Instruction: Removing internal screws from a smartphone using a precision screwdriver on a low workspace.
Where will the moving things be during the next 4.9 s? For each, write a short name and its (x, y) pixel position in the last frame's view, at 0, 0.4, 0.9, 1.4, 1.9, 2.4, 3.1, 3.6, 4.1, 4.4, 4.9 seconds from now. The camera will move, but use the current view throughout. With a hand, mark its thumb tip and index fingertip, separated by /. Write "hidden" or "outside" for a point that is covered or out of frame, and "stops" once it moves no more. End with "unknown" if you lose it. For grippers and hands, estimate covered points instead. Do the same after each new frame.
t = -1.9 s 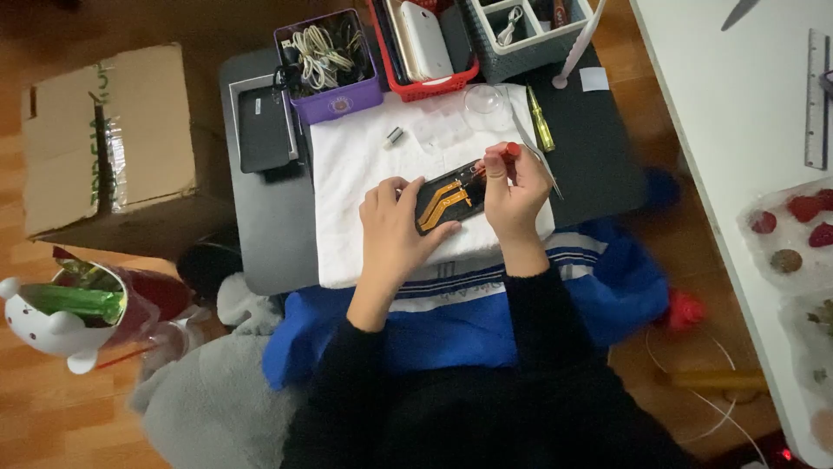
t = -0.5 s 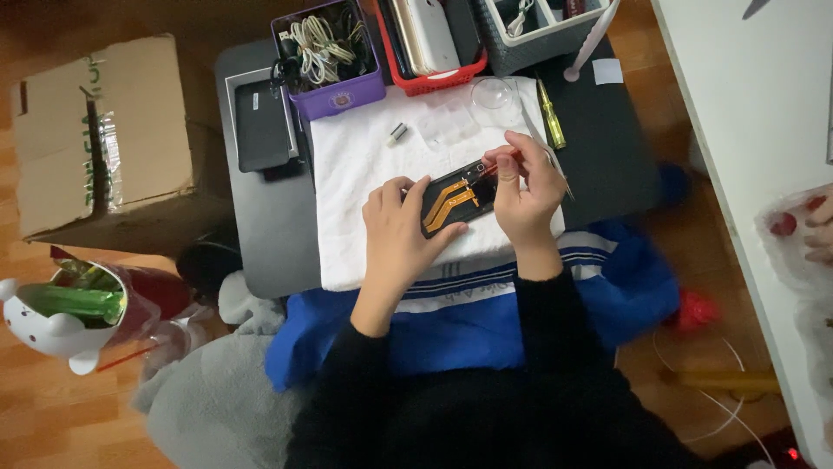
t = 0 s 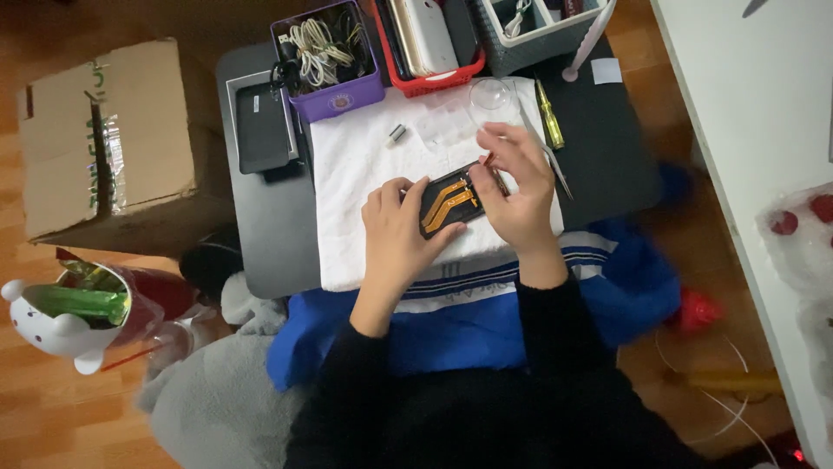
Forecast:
red precision screwdriver: (489, 159) (493, 164) (511, 161) (525, 157) (529, 156) (538, 158) (540, 166) (535, 166) (534, 166) (534, 166) (510, 162)
left hand: (460, 229)/(424, 180) (462, 229)/(425, 181) (457, 205)/(457, 180) (465, 187)/(458, 187) (422, 145)/(431, 121) (450, 233)/(415, 181) stops
right hand: (477, 160)/(486, 128) (490, 159)/(493, 131) (504, 158)/(517, 132) (549, 143)/(566, 123) (555, 142)/(574, 122) (561, 142)/(589, 119) (561, 152)/(577, 130) (557, 152)/(569, 130) (554, 153)/(564, 132) (556, 152)/(565, 133) (487, 141)/(487, 133)

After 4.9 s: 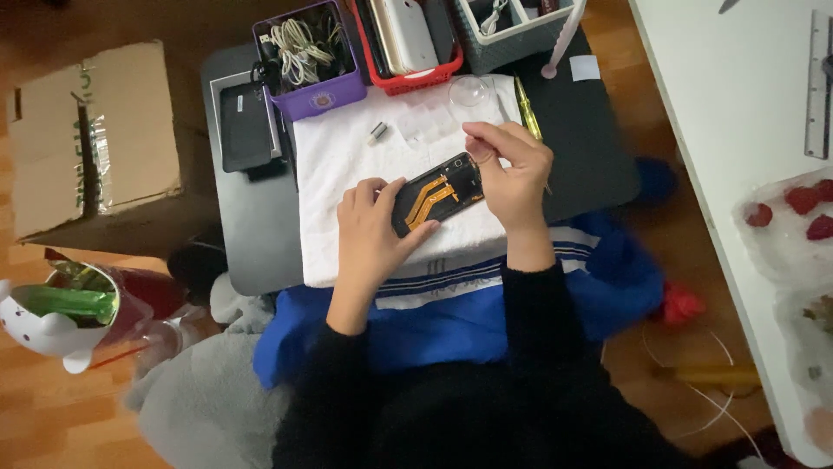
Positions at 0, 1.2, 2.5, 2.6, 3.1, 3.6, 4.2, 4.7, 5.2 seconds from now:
red precision screwdriver: (487, 156) (508, 150) (512, 159) (516, 159) (491, 160) (501, 152) (509, 153) (499, 149) (511, 156)
right hand: (464, 136)/(464, 128) (520, 146)/(506, 143) (515, 146)/(501, 165) (515, 145)/(502, 168) (479, 153)/(487, 163) (481, 155)/(488, 155) (491, 159)/(489, 152) (493, 161)/(480, 154) (484, 157)/(490, 133)

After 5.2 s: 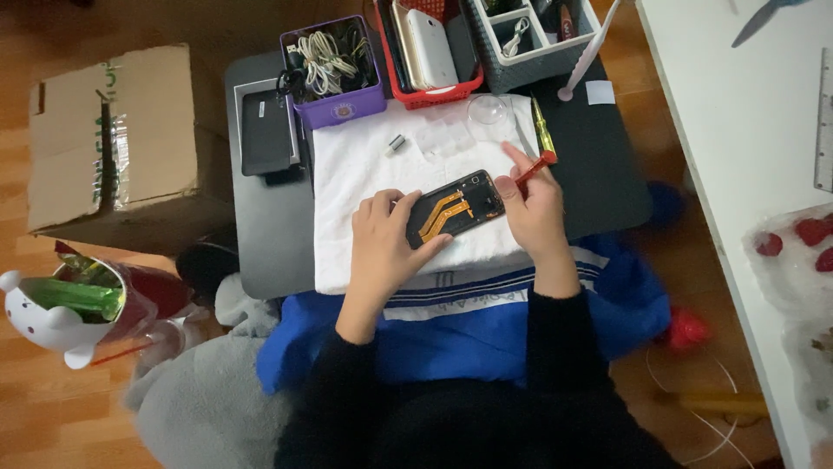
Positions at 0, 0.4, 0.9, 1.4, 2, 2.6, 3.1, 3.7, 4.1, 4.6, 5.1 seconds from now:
red precision screwdriver: (527, 175) (516, 169) (523, 171) (536, 173) (558, 173) (554, 175) (559, 175) (556, 176) (554, 175) (554, 176) (546, 174)
left hand: (445, 239)/(417, 194) (445, 240)/(418, 195) (445, 240)/(417, 195) (477, 236)/(468, 197) (494, 199)/(486, 196) (493, 197)/(482, 194) (492, 198)/(485, 197) (484, 198)/(479, 194) (490, 196)/(481, 193) (489, 195)/(483, 188) (485, 201)/(469, 173)
right hand: (500, 174)/(506, 151) (509, 179)/(499, 177) (514, 174)/(507, 163) (518, 172)/(519, 163) (551, 166)/(551, 160) (549, 166)/(549, 160) (554, 166)/(552, 159) (552, 167)/(550, 159) (551, 167)/(547, 160) (547, 168)/(545, 162) (538, 165)/(534, 171)

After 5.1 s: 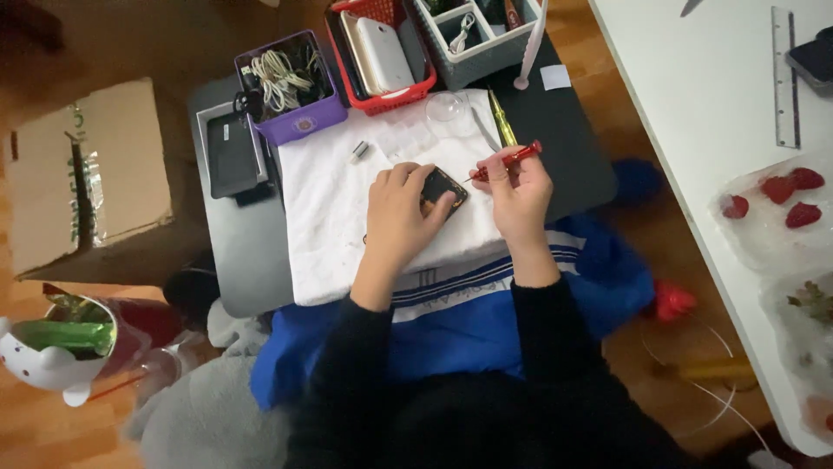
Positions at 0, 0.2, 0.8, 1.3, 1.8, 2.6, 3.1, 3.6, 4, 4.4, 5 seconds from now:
opened black smartphone with orange flex cables: (422, 205) (421, 207) (420, 210) (417, 213) (420, 228) (423, 227) stops
left hand: (450, 195)/(432, 169) (458, 209)/(432, 167) (457, 211)/(435, 171) (457, 206)/(456, 192) (465, 189)/(450, 185) (453, 191)/(451, 183) (459, 190)/(453, 181) (458, 189)/(453, 182) (459, 190)/(453, 183) (455, 188)/(452, 182) (464, 191)/(456, 183)
right hand: (495, 154)/(493, 160) (482, 159)/(485, 165) (481, 161)/(482, 165) (490, 156)/(492, 160) (521, 151)/(518, 153) (520, 152)/(518, 151) stops

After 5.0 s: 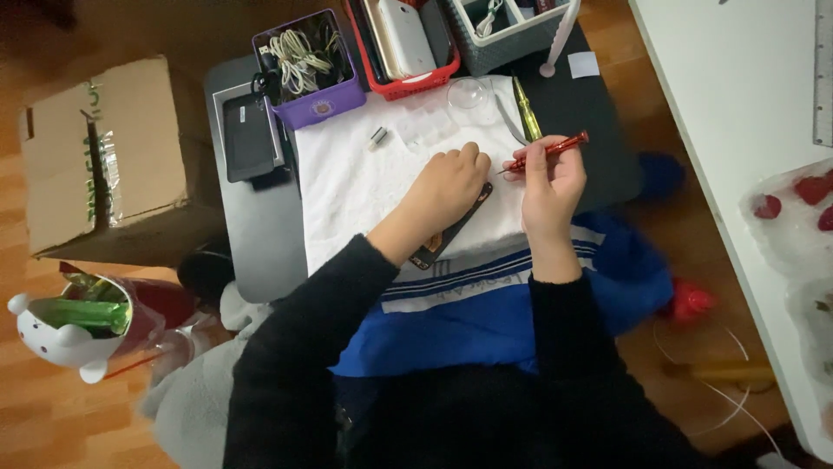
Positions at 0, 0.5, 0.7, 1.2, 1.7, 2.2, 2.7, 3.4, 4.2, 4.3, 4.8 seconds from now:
red precision screwdriver: (543, 154) (541, 155) (541, 156) (534, 156) (528, 156) (526, 158) (520, 161) (520, 173) (528, 172) (531, 172) (519, 173)
left hand: (483, 182)/(475, 173) (413, 134)/(406, 136) (411, 138)/(406, 136) (464, 236)/(428, 182) (462, 232)/(430, 181) stops
right hand: (538, 142)/(536, 141) (536, 144)/(533, 145) (536, 144)/(535, 146) (523, 147)/(522, 150) (517, 146)/(516, 152) (513, 149)/(515, 154) (500, 160)/(501, 152) (508, 172)/(496, 168) (520, 170)/(503, 164) (523, 169)/(498, 168) (493, 173)/(521, 136)

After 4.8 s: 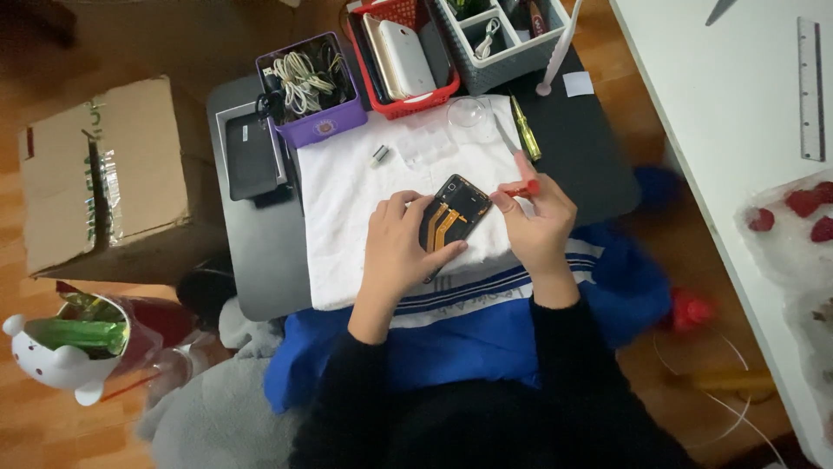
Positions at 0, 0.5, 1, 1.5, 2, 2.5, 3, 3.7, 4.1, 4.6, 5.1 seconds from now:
red precision screwdriver: (518, 190) (516, 193) (515, 189) (514, 194) (503, 200) (505, 196) hidden hidden hidden hidden hidden
left hand: (463, 246)/(430, 199) (466, 245)/(431, 198) (465, 246)/(430, 199) (464, 247)/(430, 198) (464, 248)/(431, 199) (462, 247)/(432, 199) (494, 207)/(511, 183) (515, 195)/(516, 171) (496, 191)/(492, 180) (494, 198)/(508, 188) (494, 195)/(484, 188)
right hand: (493, 191)/(519, 155) (507, 187)/(521, 169) (528, 189)/(530, 158) (523, 194)/(523, 165) (491, 201)/(505, 177) (512, 191)/(509, 169) (496, 192)/(489, 157) (488, 173)/(496, 154) (492, 172)/(491, 151) (486, 177)/(482, 159) (483, 176)/(478, 162)

